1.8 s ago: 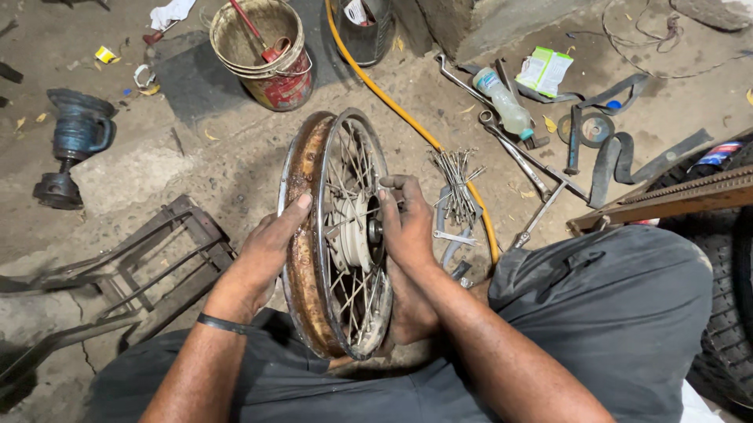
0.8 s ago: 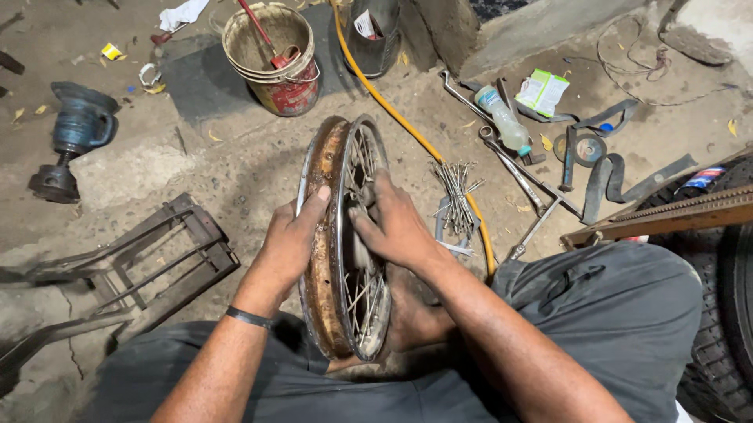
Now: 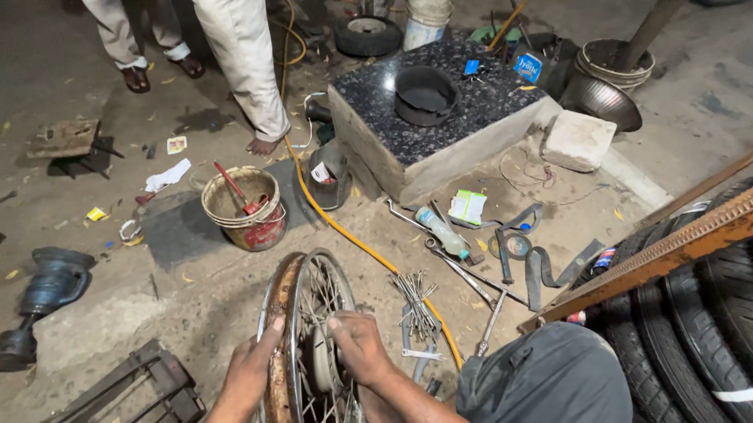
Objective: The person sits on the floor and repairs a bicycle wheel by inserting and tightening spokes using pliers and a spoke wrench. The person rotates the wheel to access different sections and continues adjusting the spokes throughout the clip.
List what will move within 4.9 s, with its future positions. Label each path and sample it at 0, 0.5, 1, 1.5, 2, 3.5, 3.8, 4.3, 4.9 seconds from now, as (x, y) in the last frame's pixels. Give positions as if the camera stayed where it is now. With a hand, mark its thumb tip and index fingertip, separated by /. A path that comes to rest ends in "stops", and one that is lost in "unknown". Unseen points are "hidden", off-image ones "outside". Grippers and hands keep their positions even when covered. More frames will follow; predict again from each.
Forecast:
rusty spoked wheel: (312, 347) (307, 349) (308, 366) (308, 369) (309, 366) (388, 307) stops
left hand: (278, 324)/(290, 342) (279, 318)/(298, 347) (273, 329)/(292, 350) (273, 332)/(293, 354) (266, 323)/(285, 339) (258, 409)/(251, 400) (262, 411)/(256, 400) (274, 414)/(269, 398) outside
right hand: (336, 320)/(348, 341) (321, 334)/(339, 348) (350, 320)/(341, 336) (340, 322)/(338, 328) (337, 325)/(341, 321) outside outside outside (432, 416)/(439, 411)

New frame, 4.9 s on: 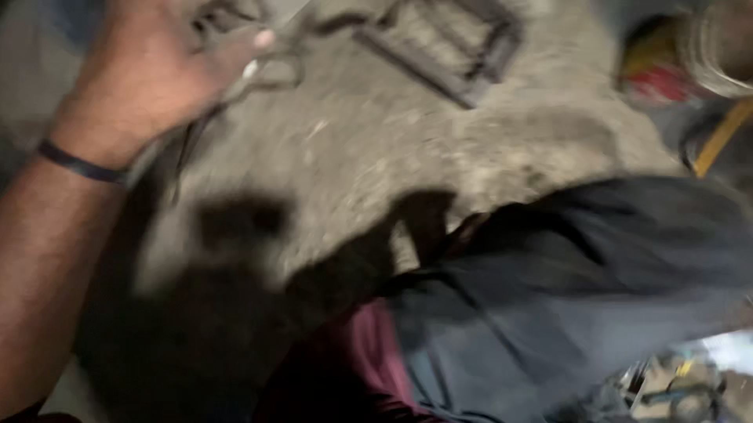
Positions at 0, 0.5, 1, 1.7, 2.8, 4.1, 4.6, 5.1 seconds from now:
rusty spoked wheel: (711, 337) (711, 337) (711, 337) (663, 289) (685, 224) (692, 284) stops
left hand: (253, 39)/(244, 2) (156, 181)/(141, 181) (520, 132)/(521, 112) unknown
right hand: (512, 342)/(511, 344) (667, 344)/(663, 342) outside (638, 297)/(714, 270) (579, 300)/(573, 301) (523, 416)/(518, 419) (533, 317)/(539, 314) (492, 414)/outside

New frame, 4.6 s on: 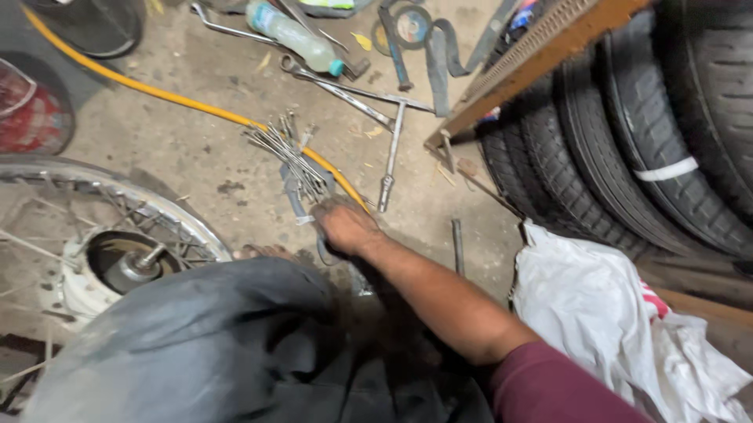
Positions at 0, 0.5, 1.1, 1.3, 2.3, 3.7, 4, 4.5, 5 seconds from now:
rusty spoked wheel: (106, 264) (106, 264) (90, 352) (101, 345) (147, 316) (145, 317) (150, 312) (141, 289) (146, 322)
steel chisel rod: (458, 248) (458, 248) hidden hidden (150, 193) (149, 182) (152, 188) (149, 193) (234, 192)
right hand: (324, 228)/(320, 220) (447, 245)/(467, 241) (519, 214)/(523, 203) (596, 194)/(593, 173) (164, 225)/(166, 221) (152, 219)/(159, 221) (160, 224)/(165, 226) (146, 229)/(155, 228) (225, 222)/(228, 240)

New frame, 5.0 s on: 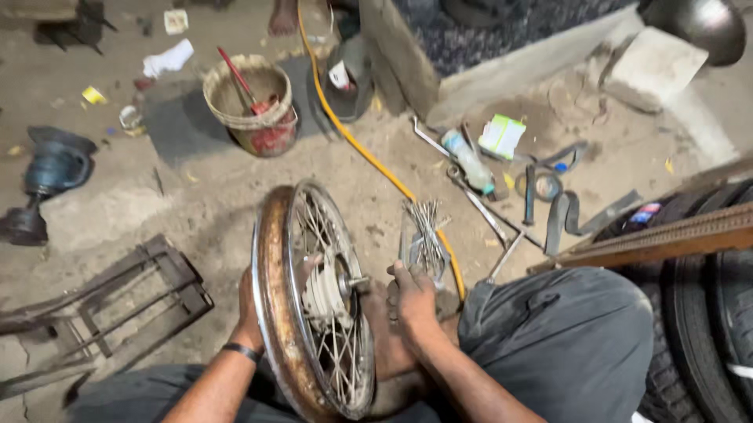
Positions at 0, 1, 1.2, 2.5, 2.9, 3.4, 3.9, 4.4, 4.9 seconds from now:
steel chisel rod: (404, 244) (357, 276) (393, 276) (367, 264) (378, 255) (394, 244) (378, 247) (340, 256) (388, 276)
left hand: (301, 272)/(288, 276) (312, 267)/(293, 280) (314, 266)/(290, 284) (306, 266)/(287, 273) (306, 266)/(286, 276) (307, 266)/(286, 274) (310, 263)/(290, 271) (304, 264)/(298, 268) (312, 255)/(311, 252)
right hand: (390, 261)/(384, 273) (365, 275)/(370, 276) (378, 269)/(379, 273) (360, 277)/(355, 283) (356, 272)/(362, 283) (363, 260)/(363, 280) (358, 266)/(359, 287) (344, 283)/(342, 297) (376, 278)/(393, 280)

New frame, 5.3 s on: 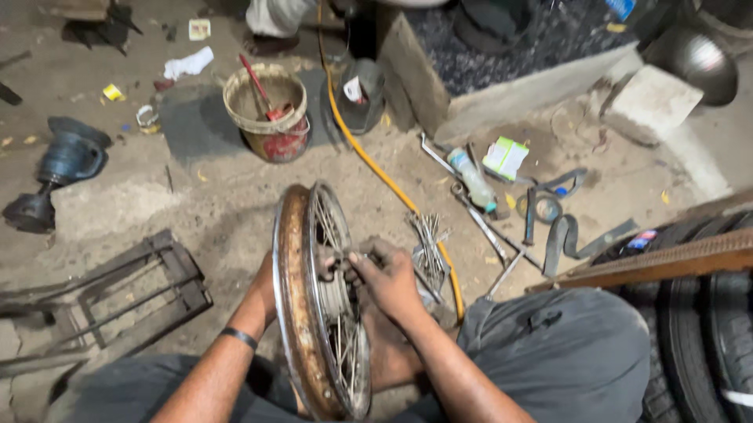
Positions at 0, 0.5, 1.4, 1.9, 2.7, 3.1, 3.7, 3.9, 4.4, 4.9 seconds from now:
rusty spoked wheel: (322, 300) (322, 284) (330, 286) (332, 299) (352, 297) (381, 290) (415, 293) (421, 296) (429, 280) (438, 272)
red-handled pliers: hidden hidden (346, 54) (426, 197) (433, 303) (427, 303) (467, 289) (478, 284) (492, 280) (505, 267)
left hand: (329, 260)/(328, 255) (336, 270)/(329, 269) (331, 286)/(330, 285) (341, 266)/(336, 269) (366, 262)/(350, 257) (384, 264)/(377, 266) (422, 254)/(419, 242) (431, 255)/(427, 250) (452, 249)/(447, 249) (462, 248)/(463, 250)
right hand: (353, 258)/(350, 255) (387, 127)/(365, 135) (353, 84)/(342, 106) (438, 224)/(432, 230) (425, 338)/(417, 309) (419, 321)/(416, 301) (482, 298)/(475, 292) (482, 311)/(475, 314) (487, 302)/(481, 283) (516, 261)/(501, 266)

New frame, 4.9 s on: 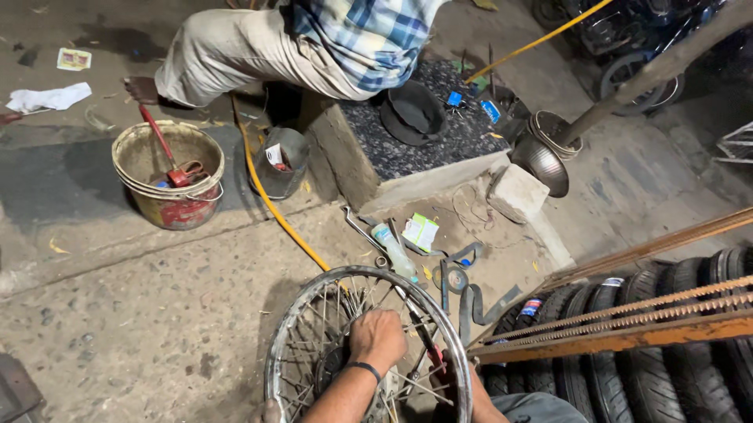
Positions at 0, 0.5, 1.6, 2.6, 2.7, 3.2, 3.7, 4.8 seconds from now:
rusty spoked wheel: (367, 358) (368, 386) (367, 389) (341, 364) (337, 365) (332, 376) (325, 385) (341, 409)
red-handled pliers: (431, 348) (432, 367) (446, 348) hidden hidden hidden hidden hidden
left hand: (391, 330)/(392, 332) (390, 332)/(392, 333) (397, 336)/(399, 341) (345, 330)/(341, 330) (338, 333)/(335, 330) (317, 353)/(313, 329) (318, 364)/(313, 352) (361, 343)/(372, 359)
right hand: (441, 342)/(426, 346) (437, 368)/(421, 386) (440, 344)/(435, 350) (390, 351)/(393, 341) (378, 342)/(376, 337) (352, 344)/(346, 343) (333, 375)/(331, 361) (360, 343)/(345, 344)

